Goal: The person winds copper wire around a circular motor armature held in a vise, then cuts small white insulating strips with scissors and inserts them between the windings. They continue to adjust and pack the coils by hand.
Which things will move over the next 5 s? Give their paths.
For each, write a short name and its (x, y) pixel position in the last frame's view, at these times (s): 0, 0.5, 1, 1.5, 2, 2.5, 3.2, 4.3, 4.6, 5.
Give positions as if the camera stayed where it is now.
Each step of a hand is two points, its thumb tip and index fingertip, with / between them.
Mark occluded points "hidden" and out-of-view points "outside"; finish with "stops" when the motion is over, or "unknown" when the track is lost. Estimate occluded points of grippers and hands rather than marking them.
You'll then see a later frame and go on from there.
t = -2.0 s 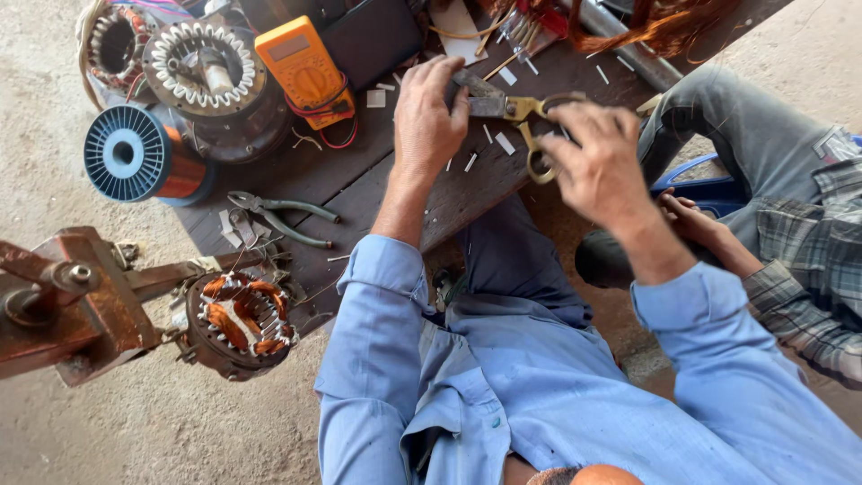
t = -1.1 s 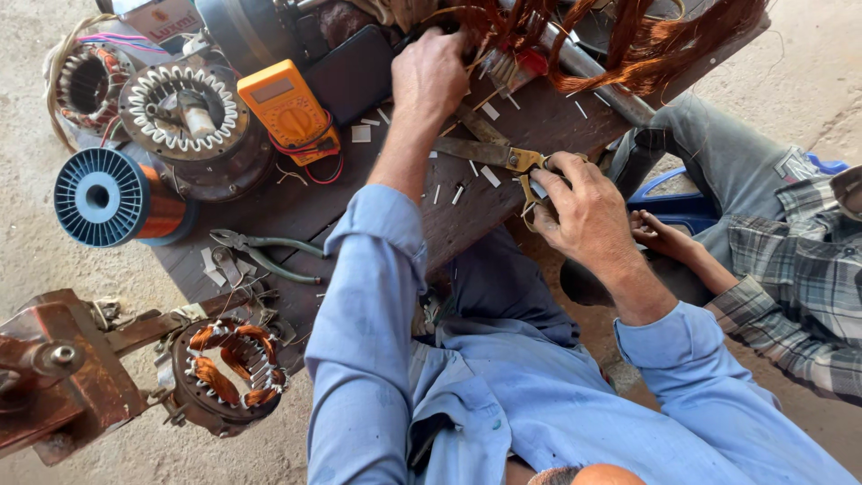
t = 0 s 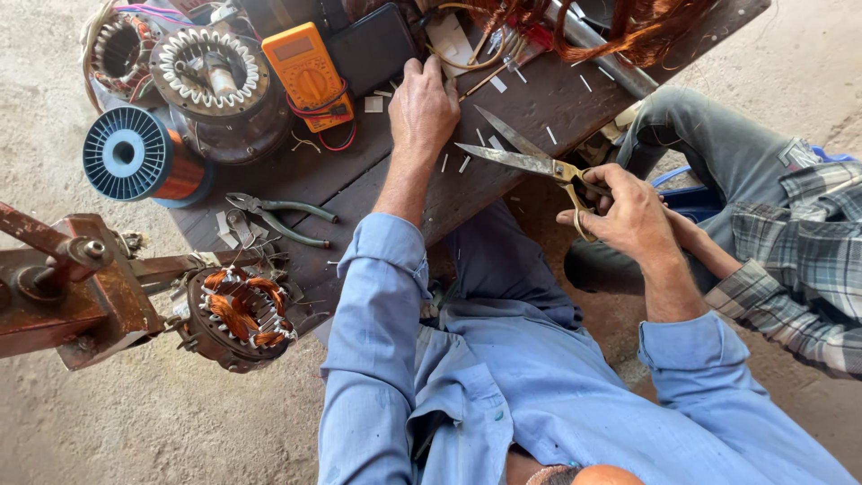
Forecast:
brass-handled scissors: (552, 167) (553, 165) (553, 165) (552, 161) (533, 136) (538, 173) (463, 257) (450, 254) stops
small white insulating strip: hidden hidden hidden hidden hidden (488, 178) (398, 222) (389, 214) stops
left hand: (453, 79)/(437, 62) (454, 109)/(436, 104) (455, 61)/(443, 57) (439, 80)/(443, 65) (440, 88)/(442, 71) (512, 207)/(474, 165) (392, 224)/(392, 207) (388, 218)/(382, 207) stops
right hand: (559, 221)/(590, 181) (560, 220)/(587, 180) (556, 221)/(580, 182) (558, 210)/(577, 191) (533, 184)/(560, 170) (549, 221)/(558, 209) (496, 299)/(484, 290) (463, 306)/(473, 291) stops

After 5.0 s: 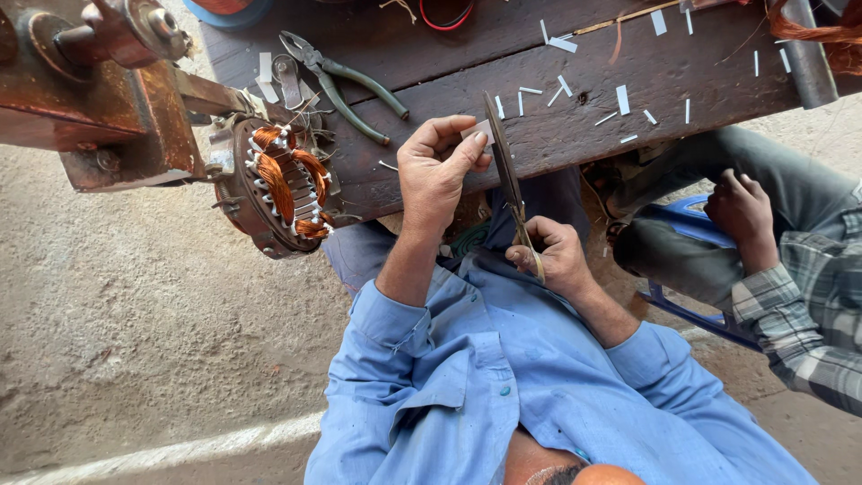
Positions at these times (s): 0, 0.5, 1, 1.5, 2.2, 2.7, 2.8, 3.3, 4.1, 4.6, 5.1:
brass-handled scissors: (515, 199) (524, 207) (523, 205) (519, 205) (521, 204) (526, 206) (526, 205) (526, 206) (573, 151) (567, 59) (567, 59)
small white insulating strip: (480, 133) (465, 133) (480, 135) (480, 137) (484, 138) (498, 127) (497, 129) (494, 126) (486, 196) (447, 246) (396, 268)
left hand: (478, 137)/(473, 122) (466, 140)/(450, 103) (478, 140)/(473, 123) (479, 139)/(473, 124) (476, 139)/(469, 131) (492, 132)/(488, 110) (493, 134)/(488, 113) (496, 140)/(491, 117) (480, 198)/(480, 184) (443, 239)/(436, 222) (405, 276)/(395, 248)
right hand: (509, 255)/(519, 247) (537, 264)/(532, 252) (525, 263)/(531, 249) (515, 262)/(524, 251) (517, 257)/(526, 249) (519, 265)/(528, 248) (516, 262)/(529, 249) (511, 261)/(534, 250) (581, 208)/(617, 182) (453, 270)/(442, 239) (401, 286)/(393, 265)

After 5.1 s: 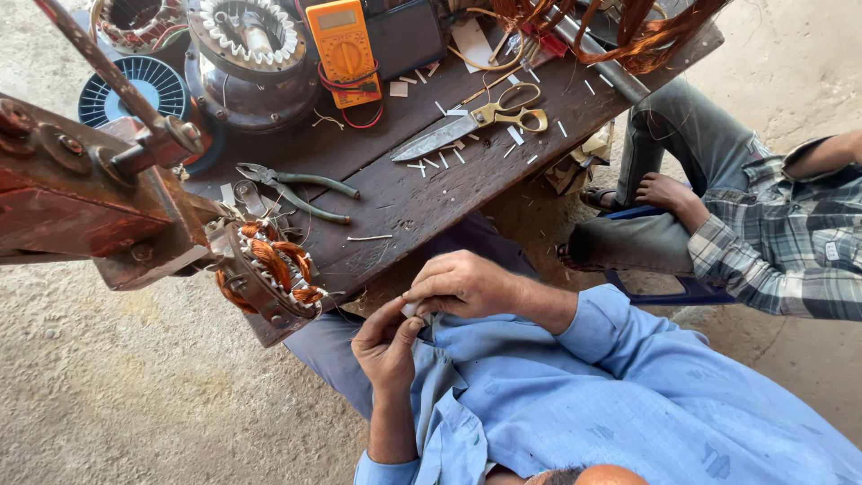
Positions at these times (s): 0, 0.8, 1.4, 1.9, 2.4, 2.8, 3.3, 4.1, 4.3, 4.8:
small white insulating strip: (409, 310) (362, 352) (356, 353) (377, 320) (287, 224) (283, 228) (284, 230) (281, 231) stops
left hand: (418, 322)/(401, 300) (369, 358)/(356, 350) (367, 356)/(351, 352) (371, 348)/(349, 348) (255, 285)/(260, 271) (268, 283)/(268, 273) (270, 279)/(268, 272) (273, 277)/(267, 272) (271, 276)/(266, 268) (279, 277)/(272, 275)
right hand: (423, 316)/(410, 298) (375, 359)/(363, 344) (367, 355)/(353, 342) (400, 313)/(384, 298) (298, 233)/(295, 218) (296, 240)/(292, 226) (293, 238)/(291, 223) (293, 247)/(289, 229) (294, 245)/(287, 230) (291, 236)/(289, 231)

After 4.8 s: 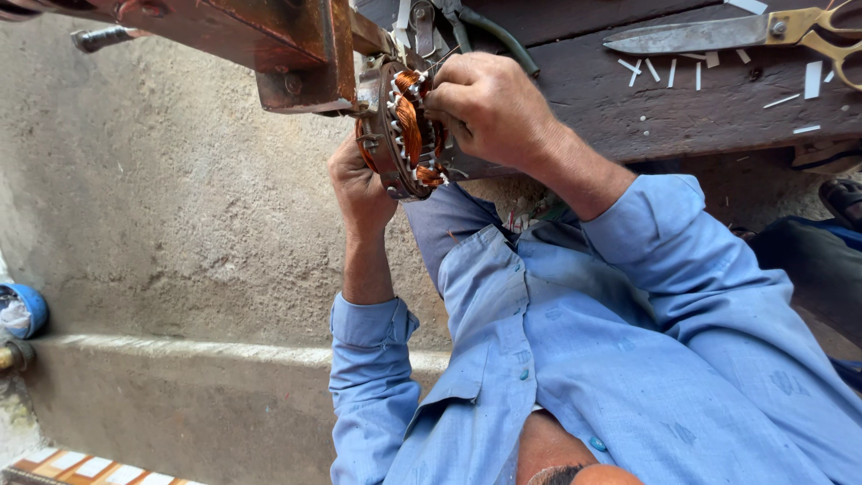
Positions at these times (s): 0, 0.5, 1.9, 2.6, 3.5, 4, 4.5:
small white insulating strip: (422, 100) (427, 104) (443, 100) (448, 102) (441, 105) stops
round motor stator with copper coils: (401, 131) (403, 128) (418, 126) (421, 127) (409, 137) (411, 137) (409, 128)
left hand: (407, 147)/(402, 141) (393, 127)/(394, 125) (428, 145)/(417, 125) (373, 135)/(371, 126) (437, 194)/(405, 214) (442, 196)/(407, 213) (429, 211)/(399, 222)
right hand: (434, 112)/(433, 106) (432, 113)/(439, 102) (444, 114)/(437, 97) (445, 107)/(439, 95) (443, 112)/(436, 99) (451, 113)/(439, 93) (446, 112)/(437, 87)

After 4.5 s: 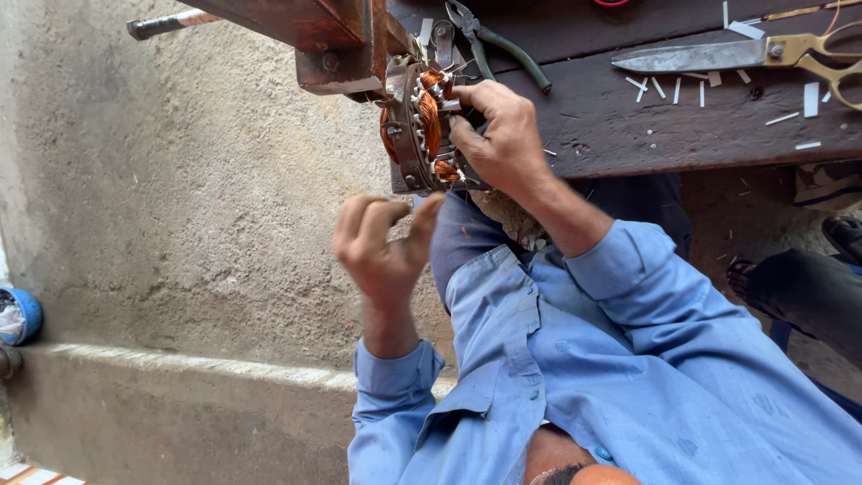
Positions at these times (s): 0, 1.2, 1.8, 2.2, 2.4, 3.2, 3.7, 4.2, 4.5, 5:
left hand: (437, 206)/(407, 216) (423, 132)/(410, 116) (421, 130)/(412, 113) (415, 137)/(402, 114) (411, 144)/(399, 123) (398, 137)/(400, 134) (377, 132)/(351, 104) (402, 135)/(392, 104) (414, 137)/(405, 117) (413, 130)/(403, 116)

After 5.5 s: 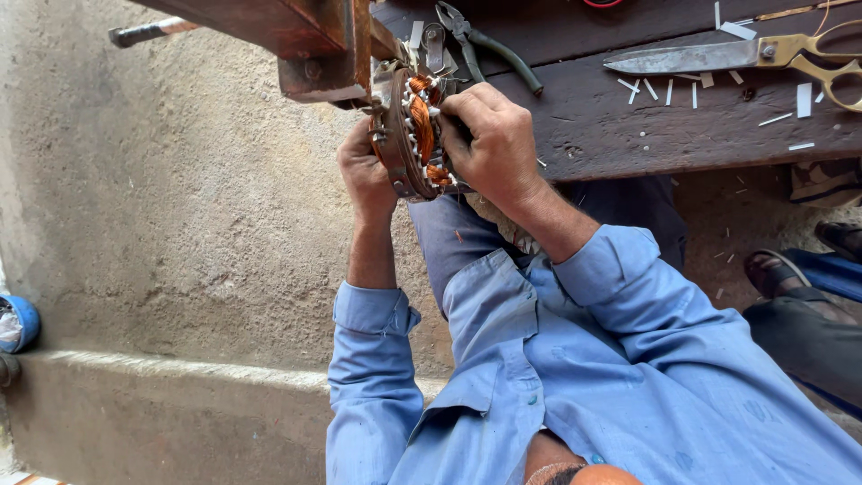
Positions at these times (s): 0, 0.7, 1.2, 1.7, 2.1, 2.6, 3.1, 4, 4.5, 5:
round motor stator with copper coils: (414, 135) (417, 133) (415, 132) (436, 118) (433, 115) (432, 109) (432, 117) (435, 125) (431, 124) (430, 129)
left hand: (407, 134)/(397, 119) (408, 140)/(409, 136) (423, 140)/(412, 116) (407, 125)/(379, 88) (395, 123)/(369, 90) (392, 122)/(360, 86) (386, 125)/(376, 86) (427, 114)/(417, 82) (430, 115)/(419, 95) (421, 131)/(435, 132)
right hand: (442, 121)/(445, 108) (440, 115)/(437, 98) (440, 116)/(431, 101) (450, 95)/(446, 98) (430, 107)/(431, 100) (448, 90)/(442, 93) (432, 121)/(422, 114) (453, 98)/(450, 101) (448, 96)/(449, 96) (457, 125)/(467, 121)

